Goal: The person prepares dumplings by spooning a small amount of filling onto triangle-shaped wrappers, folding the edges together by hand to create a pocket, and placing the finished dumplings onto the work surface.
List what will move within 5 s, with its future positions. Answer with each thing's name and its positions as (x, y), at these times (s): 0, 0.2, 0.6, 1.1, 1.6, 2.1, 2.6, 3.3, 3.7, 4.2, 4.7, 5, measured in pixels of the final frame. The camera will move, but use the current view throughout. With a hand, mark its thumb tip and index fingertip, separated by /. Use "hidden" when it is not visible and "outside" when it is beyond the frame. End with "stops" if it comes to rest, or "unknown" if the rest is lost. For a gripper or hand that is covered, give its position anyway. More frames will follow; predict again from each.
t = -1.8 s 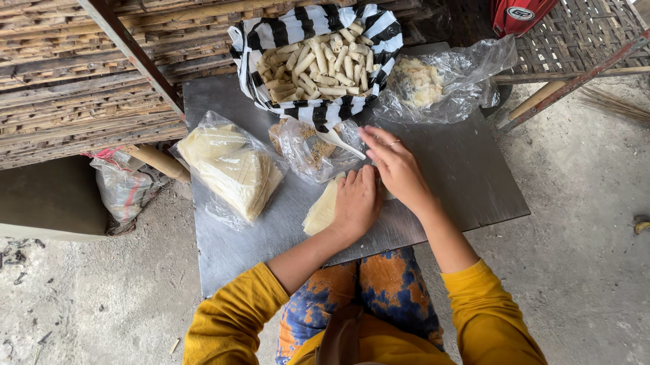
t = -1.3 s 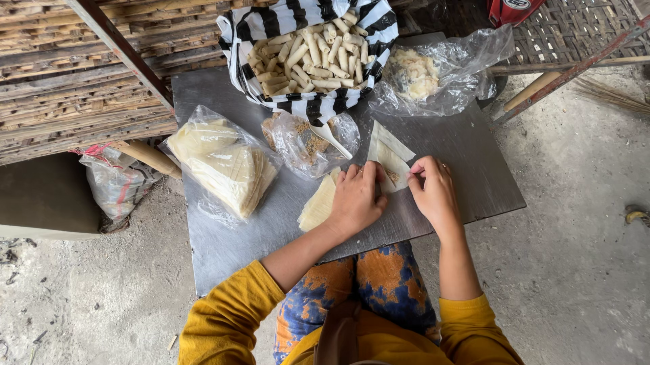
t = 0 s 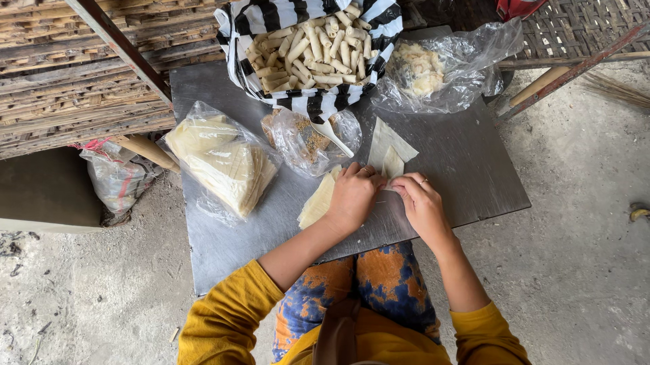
triangular wrapper with filling: (391, 170) (390, 172) (390, 175) (389, 180) (389, 180) (391, 187) (393, 169) hidden hidden hidden hidden hidden
left hand: (377, 187)/(382, 184) (376, 189)/(380, 185) (381, 183)/(378, 182) (382, 186)/(378, 183) (384, 185)/(381, 180) (380, 183)/(379, 172) (371, 185)/(374, 161) (387, 189)/(375, 171) (391, 190)/(374, 163) stops
right hand: (395, 188)/(395, 182) (393, 186)/(393, 181) (393, 185)/(397, 181) (394, 187)/(397, 186) (396, 190)/(397, 183) (405, 199)/(394, 186) (415, 177)/(401, 152) (339, 122)/(348, 117) (338, 126)/(354, 123) (334, 120)/(338, 118) (339, 115)/(340, 112) (333, 133)/(347, 116)

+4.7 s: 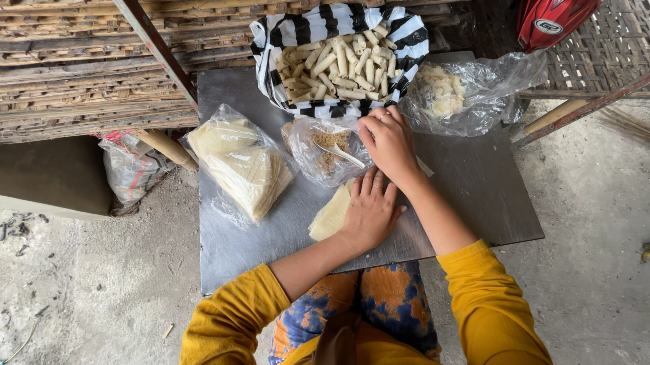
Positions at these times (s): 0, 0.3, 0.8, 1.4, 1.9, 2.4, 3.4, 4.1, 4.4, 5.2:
white plastic spoon: (342, 154) (342, 154) (344, 145) (328, 161) (372, 145) (421, 169) (343, 152) (334, 146) stops
triangular wrapper with filling: (424, 167) (424, 167) (424, 167) (424, 167) (424, 167) (424, 167) hidden (420, 178) (429, 181) (443, 193)
left hand: (404, 209)/(392, 176) (405, 208)/(394, 175) (405, 208)/(393, 175) (403, 209)/(391, 177) (401, 203)/(392, 173) (388, 184)/(378, 175) (380, 186)/(372, 168) (381, 184)/(377, 174) (388, 182)/(378, 178) (396, 173)/(387, 173)
right hand: (361, 128)/(363, 125) (354, 145)/(370, 130) (358, 150)/(358, 143) (346, 158)/(341, 157) (401, 147)/(395, 144) (457, 176)/(452, 169) (375, 160)/(374, 148) (422, 174)/(429, 172) (420, 168)/(429, 163) (419, 166)/(427, 157)

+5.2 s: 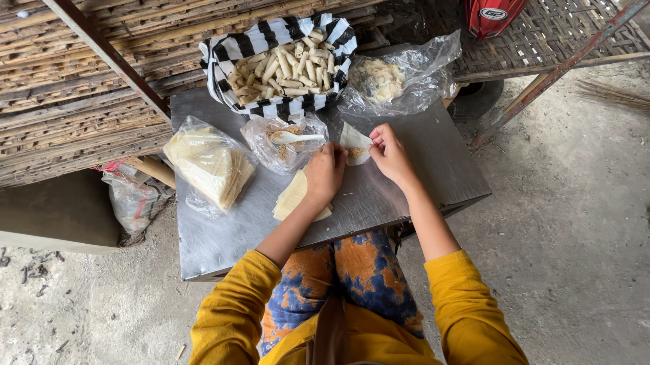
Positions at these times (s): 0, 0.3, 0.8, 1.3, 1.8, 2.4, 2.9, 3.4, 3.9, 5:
triangular wrapper with filling: (355, 146) (355, 144) (352, 139) (346, 134) (344, 137) (342, 133) (341, 134) (328, 124) (321, 115) hidden
left hand: (345, 152)/(338, 154) (351, 162)/(343, 154) (349, 161)/(348, 159) (345, 145)/(342, 140) (349, 159)/(347, 150) (345, 145)/(341, 146) (342, 145)/(338, 144) (334, 132)/(330, 124) (325, 127)/(319, 119) (327, 219)/(321, 211)
right hand: (368, 145)/(373, 136) (366, 148)/(369, 135) (363, 151)/(358, 135) (352, 147)/(353, 132) (361, 148)/(361, 144) (356, 141)/(354, 139) (354, 144)/(354, 141) (354, 142)/(346, 130) (364, 134)/(343, 113) (321, 162)/(318, 158)

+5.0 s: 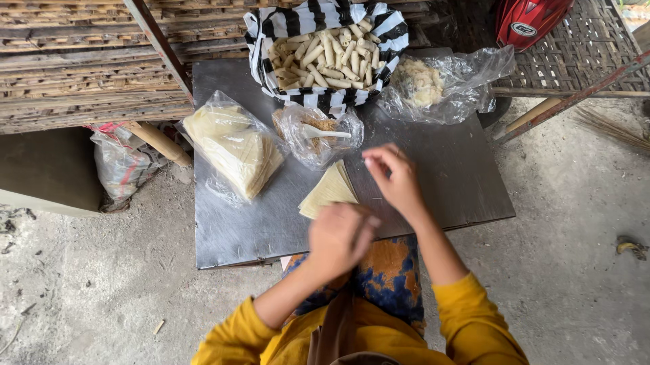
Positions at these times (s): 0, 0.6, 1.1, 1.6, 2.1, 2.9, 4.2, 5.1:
triangular pastry wrapper: hidden (357, 192) (399, 158) (408, 145) stops
triangular pastry wrapper: hidden hidden hidden (376, 183) (400, 170) (397, 151) stops
left hand: (371, 225)/(368, 216) (327, 209)/(315, 189) (331, 206)/(319, 198) (364, 185)/(355, 184) (332, 194)/(317, 184) (321, 193)/(318, 191) (331, 189)/(319, 179) (331, 189)/(328, 188)
right hand: (366, 161)/(363, 157) (372, 185)/(370, 177) (412, 155)/(420, 144) (395, 178)/(394, 166) (415, 163)/(418, 155) (412, 165)/(423, 156) (407, 160)/(418, 150) (391, 170)/(396, 159)

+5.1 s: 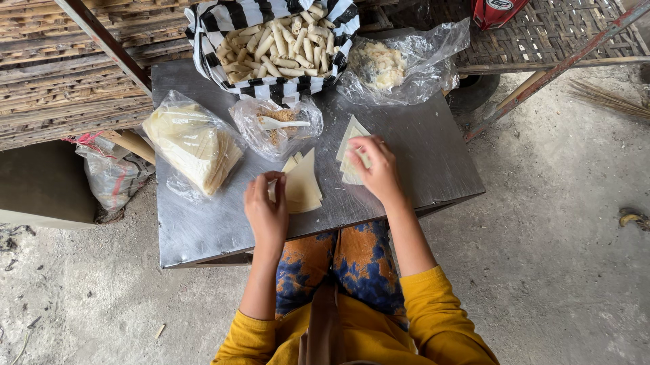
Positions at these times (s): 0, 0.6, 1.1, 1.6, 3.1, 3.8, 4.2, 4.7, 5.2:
triangular pastry wrapper: (302, 180) (357, 173) (364, 185) (366, 184) (362, 183) (363, 176) (368, 162) stops
triangular pastry wrapper: hidden hidden hidden hidden hidden (295, 181) (306, 196) (343, 213) (368, 188)
triangular pastry wrapper: hidden hidden hidden hidden hidden hidden (288, 184) (302, 195) (304, 198)
left hand: (282, 178)/(279, 177) (288, 186)/(278, 181) (285, 186)/(277, 186) (285, 190)/(272, 184) (285, 186)/(272, 178) (280, 186)/(277, 179) (303, 195)/(295, 177) (312, 228)/(305, 206) (292, 196)/(274, 189)
right hand: (344, 154)/(347, 143) (366, 161)/(373, 140) (369, 170)/(375, 151) (370, 158)/(375, 156) (368, 166)/(376, 166) (371, 155)/(375, 149) (317, 197)/(318, 190) (357, 200)/(353, 192) (374, 178)/(380, 169)

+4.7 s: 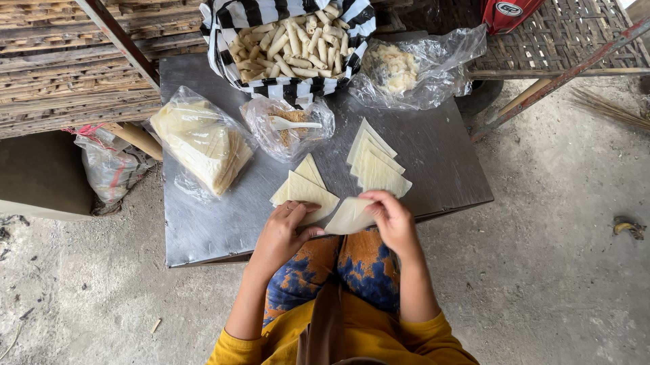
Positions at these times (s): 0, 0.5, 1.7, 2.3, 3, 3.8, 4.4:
triangular pastry wrapper: (351, 216) (377, 191) stops
left hand: (322, 232)/(315, 209) (301, 198)/(282, 190) (373, 215)/(367, 190) (372, 209)/(363, 194) (367, 209)/(364, 196) (364, 200)/(360, 188) (369, 199)/(357, 191)
right hand: (366, 204)/(363, 196) (384, 182)/(390, 172) (392, 161)/(403, 141) (418, 70)/(407, 59) (411, 76)/(399, 68) (406, 85)/(385, 82) (404, 180)/(378, 167)

